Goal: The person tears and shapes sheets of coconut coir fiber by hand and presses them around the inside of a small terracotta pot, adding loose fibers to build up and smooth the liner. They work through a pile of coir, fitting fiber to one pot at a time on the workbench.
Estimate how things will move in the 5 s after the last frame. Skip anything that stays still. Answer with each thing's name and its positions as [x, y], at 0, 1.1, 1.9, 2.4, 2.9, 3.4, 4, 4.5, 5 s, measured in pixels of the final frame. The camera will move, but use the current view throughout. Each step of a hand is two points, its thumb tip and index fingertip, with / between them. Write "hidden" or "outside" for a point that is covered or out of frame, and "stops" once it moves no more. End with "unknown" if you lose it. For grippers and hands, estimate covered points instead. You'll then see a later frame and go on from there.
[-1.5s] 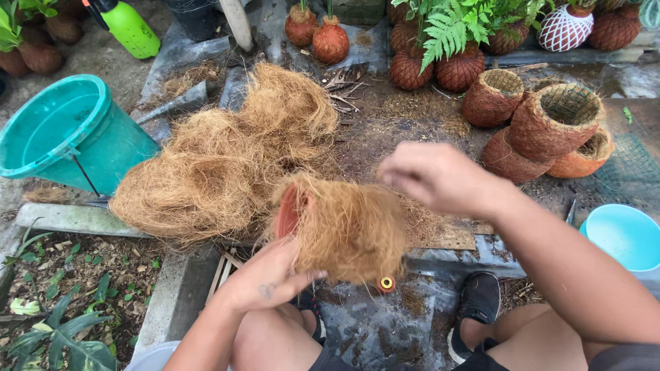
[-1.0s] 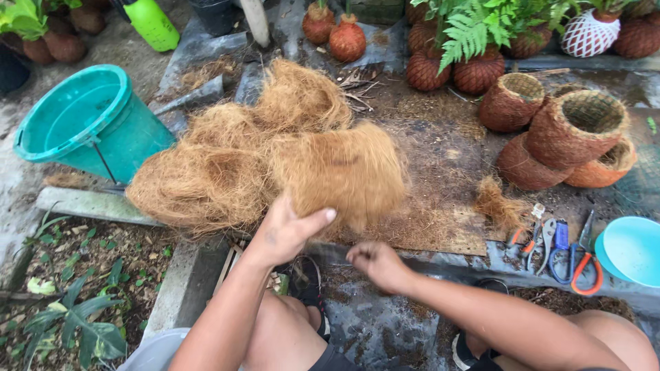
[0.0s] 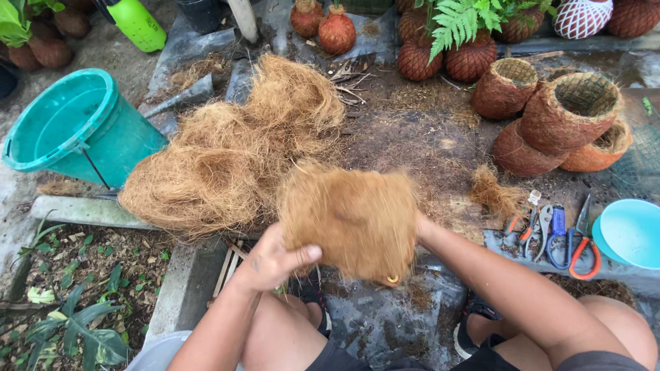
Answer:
coir-wrapped terracotta pot: [348, 222] [281, 151] [382, 234] [366, 226] [299, 189] [385, 269] [333, 162] [381, 203] [383, 187]
left hand: [323, 250]/[331, 225] [280, 170]/[274, 145] [355, 241]/[363, 208] [359, 245]/[365, 212] [290, 227]/[304, 201] [316, 279]/[341, 240] [320, 167]/[314, 149] [353, 182]/[360, 182] [359, 179]/[360, 174]
right hand: [380, 195]/[363, 202] [381, 264]/[381, 259] [475, 113]/[469, 122] [459, 134]/[451, 141] [554, 144]/[555, 153] [459, 99]/[455, 103] [343, 261]/[340, 262] [416, 247]/[415, 248] [415, 262]/[415, 258]

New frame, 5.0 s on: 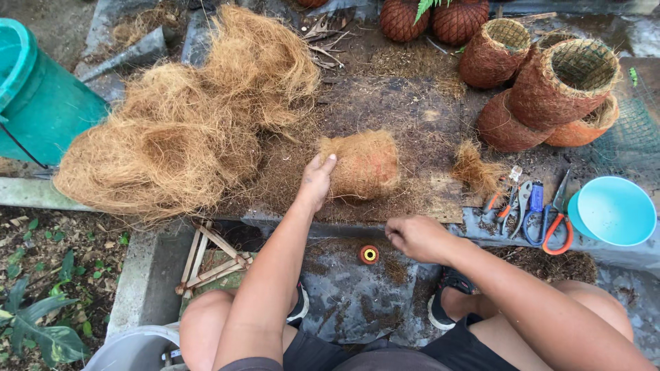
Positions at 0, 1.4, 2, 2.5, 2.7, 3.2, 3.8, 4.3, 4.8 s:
coir-wrapped terracotta pot: [360, 165] [366, 184] stops
small dark tuft of coir fiber: [475, 169] [464, 165] [450, 156] [471, 117] [452, 149] [471, 136] [476, 178] [446, 157] [448, 154]
left hand: [335, 153]/[337, 147] [345, 152]/[314, 124] [355, 123]/[342, 104] [379, 134]/[379, 118] [442, 146]/[429, 132] [443, 165]/[427, 153] [436, 191]/[438, 185] [423, 147]/[424, 137] [412, 130]/[403, 140]
right hand: [392, 240]/[393, 236] [444, 179]/[464, 150] [421, 181]/[450, 141] [480, 123]/[468, 104] [469, 164]/[453, 134] [455, 159]/[450, 144] [471, 146]/[466, 149] [434, 162]/[428, 148] [457, 138]/[454, 143]

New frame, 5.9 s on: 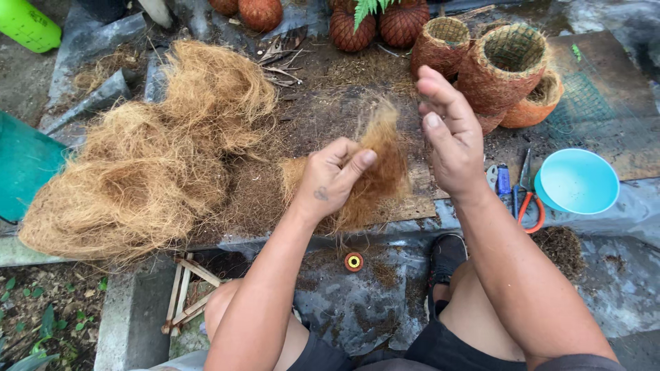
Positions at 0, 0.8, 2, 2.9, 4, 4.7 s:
coir-wrapped terracotta pot: [297, 182] [297, 182] [297, 182] [297, 182] [297, 182] [311, 175]
small dark tuft of coir fiber: [376, 163] [385, 142] [369, 168] [324, 164] [314, 165] [323, 162]
left hand: [371, 155]/[367, 162] [381, 165]/[333, 128] [346, 160]/[362, 145] [309, 151]/[308, 143] [286, 174]/[265, 172] [329, 192]/[321, 170]
right hand: [427, 119]/[415, 95] [404, 120]/[401, 109] [379, 148]/[376, 137] [336, 148]/[333, 148] [319, 207]/[307, 178] [325, 208]/[316, 169]

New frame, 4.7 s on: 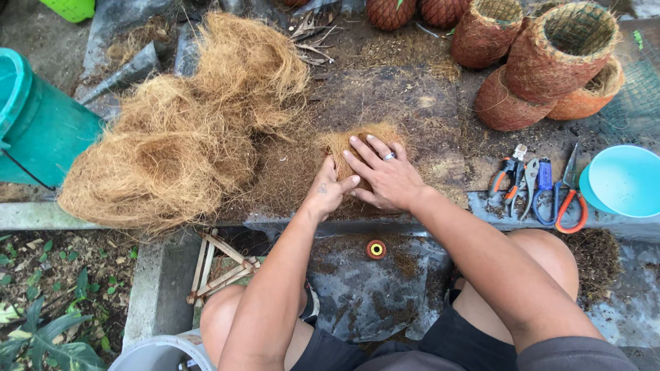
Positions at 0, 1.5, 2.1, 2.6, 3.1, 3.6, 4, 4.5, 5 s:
coir-wrapped terracotta pot: [359, 157] hidden hidden [443, 127] [222, 91] [158, 102] hidden hidden hidden
small dark tuft of coir fiber: [356, 146] [373, 165] [364, 162] [311, 112] hidden hidden hidden hidden hidden
left hand: [360, 177]/[352, 155] [387, 213]/[369, 158] [385, 207]/[370, 154] [324, 150]/[311, 103] [229, 114]/[222, 102] [203, 116]/[183, 103] [317, 181]/[298, 121] [352, 258]/[357, 168] [299, 157]/[268, 97]
right hand: [355, 194]/[348, 153] [363, 228]/[378, 148] [371, 223]/[368, 136] [527, 59]/[483, 60] [349, 197]/[342, 203] [361, 218]/[359, 213] [493, 161]/[476, 150] [412, 110]/[411, 112] [347, 256]/[341, 250]

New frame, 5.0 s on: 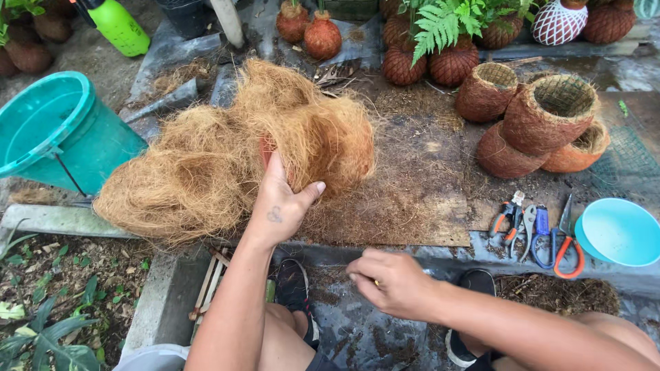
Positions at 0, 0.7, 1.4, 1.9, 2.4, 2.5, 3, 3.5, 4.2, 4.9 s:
coir-wrapped terracotta pot: [318, 144] [385, 204] [380, 244] [371, 194] [320, 182] [321, 178] [308, 152] [341, 153] [382, 191] [384, 200]
left hand: [323, 185]/[303, 135] [355, 234]/[360, 171] [352, 279]/[377, 225] [336, 218]/[340, 160] [268, 204]/[271, 153] [261, 199]/[269, 154] [245, 177]/[250, 144] [335, 195]/[319, 141] [378, 204]/[373, 178] [376, 207]/[380, 192]
right hand: [356, 279]/[351, 274] [405, 171]/[403, 160] [457, 169]/[448, 161] [384, 218]/[377, 212] [427, 178]/[424, 183] [421, 184]/[417, 186] [418, 198]/[419, 197] [467, 151]/[460, 134] [417, 199]/[473, 155] [385, 234]/[388, 206]

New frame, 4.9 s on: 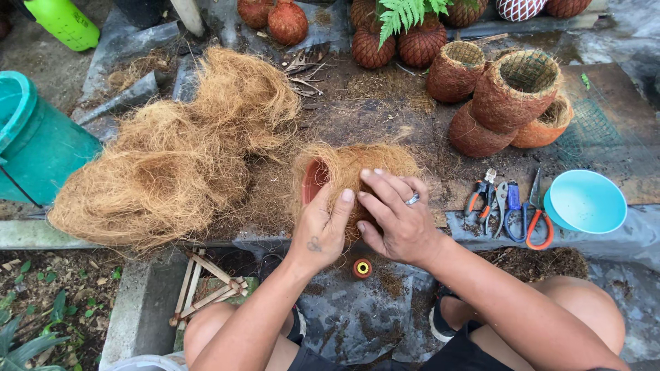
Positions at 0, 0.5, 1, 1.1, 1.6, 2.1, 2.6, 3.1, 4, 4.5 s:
coir-wrapped terracotta pot: [356, 185] [349, 200] [330, 181] [322, 168] [243, 117] [293, 133] [296, 122] [314, 155] [400, 271] [316, 140]
left hand: [348, 193]/[352, 177] [336, 180]/[340, 180] [317, 164]/[313, 146] [285, 152]/[287, 136] [177, 127]/[205, 125] [212, 130]/[243, 135] [241, 122]/[255, 142] [320, 199]/[307, 139] [339, 280]/[370, 230] [301, 175]/[293, 124]
right hand: [359, 220]/[360, 191] [347, 221]/[344, 174] [350, 209]/[349, 147] [449, 113]/[434, 90] [351, 208]/[340, 212] [303, 152]/[302, 139] [316, 211]/[312, 213] [395, 251]/[380, 238] [476, 74]/[473, 73] [330, 255]/[326, 258]

